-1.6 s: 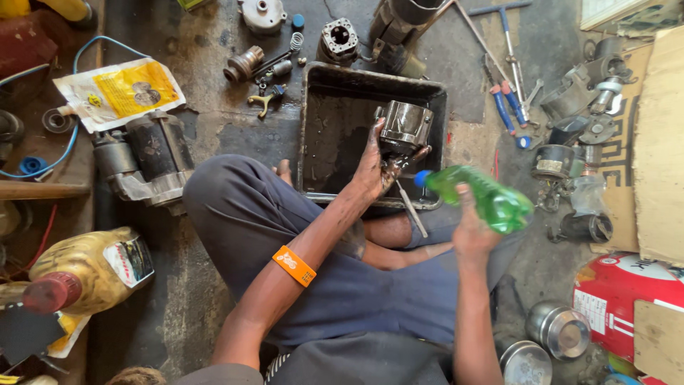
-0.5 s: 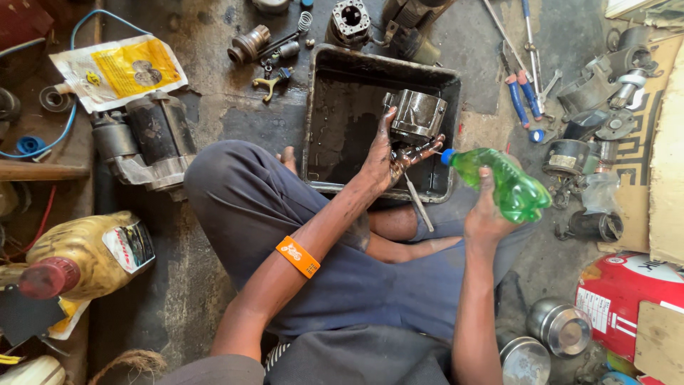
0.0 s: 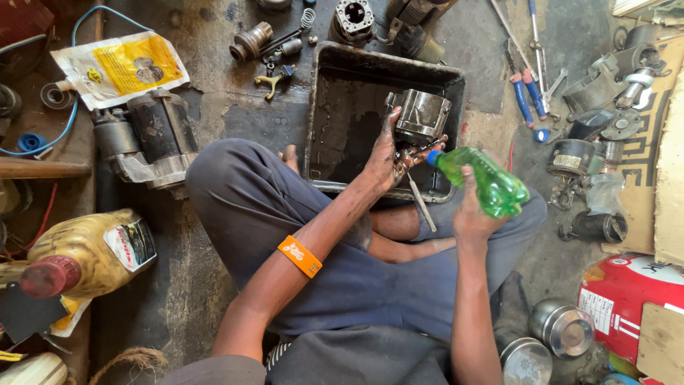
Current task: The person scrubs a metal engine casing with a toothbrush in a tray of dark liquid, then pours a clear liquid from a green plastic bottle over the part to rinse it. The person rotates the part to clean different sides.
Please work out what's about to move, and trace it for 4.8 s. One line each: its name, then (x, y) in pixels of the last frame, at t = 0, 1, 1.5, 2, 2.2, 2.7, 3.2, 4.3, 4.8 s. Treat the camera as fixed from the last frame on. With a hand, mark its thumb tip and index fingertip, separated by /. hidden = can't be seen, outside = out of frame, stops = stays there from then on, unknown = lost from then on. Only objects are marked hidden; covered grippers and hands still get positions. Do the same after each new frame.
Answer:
metal engine casing: (421, 118) (414, 104) (425, 115) (408, 120) (408, 120) (403, 125) (403, 121) (407, 122) (401, 118)
green plastic bottle with blue cap: (483, 180) (532, 142) (566, 66) (536, 110) (532, 116) (504, 110) (506, 108) (514, 100) (519, 110)
left hand: (395, 107)/(428, 114) (412, 104)/(400, 102) (424, 135)/(452, 113) (408, 149)/(435, 114) (413, 147)/(436, 119) (407, 146)/(428, 124) (404, 145)/(436, 107) (412, 144)/(437, 107) (416, 136)/(435, 95)
right hand: (470, 168)/(486, 162) (506, 143)/(528, 127) (561, 70)/(552, 55) (506, 105)/(520, 88) (501, 110)/(518, 91) (470, 103)/(482, 84) (477, 96)/(496, 81) (498, 95)/(515, 80) (498, 107)/(515, 89)

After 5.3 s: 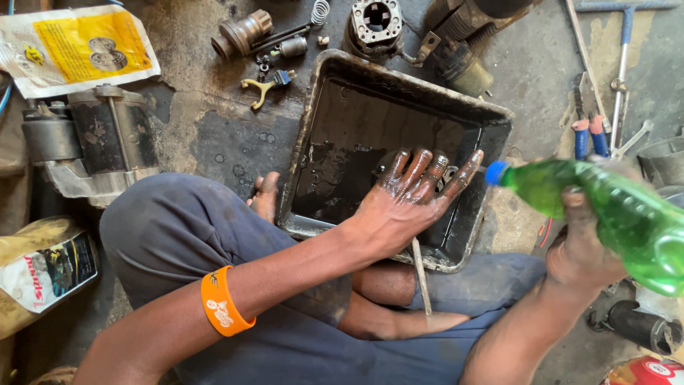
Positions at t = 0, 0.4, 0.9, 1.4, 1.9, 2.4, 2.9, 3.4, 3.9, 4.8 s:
metal engine casing: (421, 175) (414, 172) (426, 167) (423, 167) (423, 168) (444, 181) (424, 148) (418, 140) (416, 139) (421, 130)
green plastic bottle with blue cap: (601, 212) (607, 215) (622, 223) (621, 224) (601, 220) (637, 175) (617, 221) (615, 231) (602, 230) (576, 218)
left hand: (431, 198)/(475, 159) (428, 199)/(464, 160) (442, 204)/(470, 171) (442, 202)/(469, 170) (434, 207)/(461, 179) (425, 212)/(429, 152) (406, 126)/(435, 156) (390, 118)/(435, 148) (391, 116)/(436, 148) (424, 138)/(426, 144)
right hand: (568, 191)/(608, 173) (583, 202)/(620, 183) (605, 208)/(634, 191) (586, 208)/(632, 192) (564, 197)/(605, 178) (669, 173)/(654, 141) (634, 235)/(643, 210) (622, 231)/(639, 214) (604, 223)/(627, 209) (584, 225)/(592, 206)

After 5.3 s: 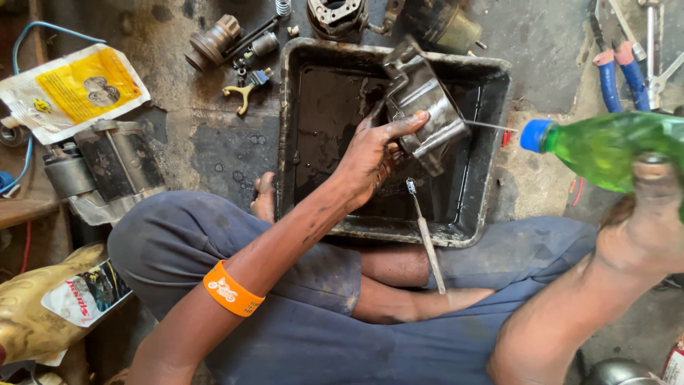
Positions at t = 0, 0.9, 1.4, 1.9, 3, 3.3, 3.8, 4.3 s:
metal engine casing: (424, 109) (422, 131) (411, 122) (408, 120) (401, 110) (408, 108) (436, 113) (446, 151)
green plastic bottle with blue cap: (620, 152) (639, 88) (663, 76) (667, 101) (656, 179) (645, 190) (651, 176) (674, 179)
left hand: (419, 120)/(420, 111) (390, 99)/(414, 104) (381, 93)/(403, 92) (373, 87)/(420, 93) (358, 83)/(432, 98) (368, 89)/(424, 91) (406, 118)/(410, 104) (425, 133)/(429, 136)
right hand: (647, 166)/(658, 143) (646, 97)/(643, 52) outside/(661, 56) outside/(651, 75) (641, 191)/(683, 160) (647, 201)/(683, 174) (674, 202)/outside (680, 195)/outside

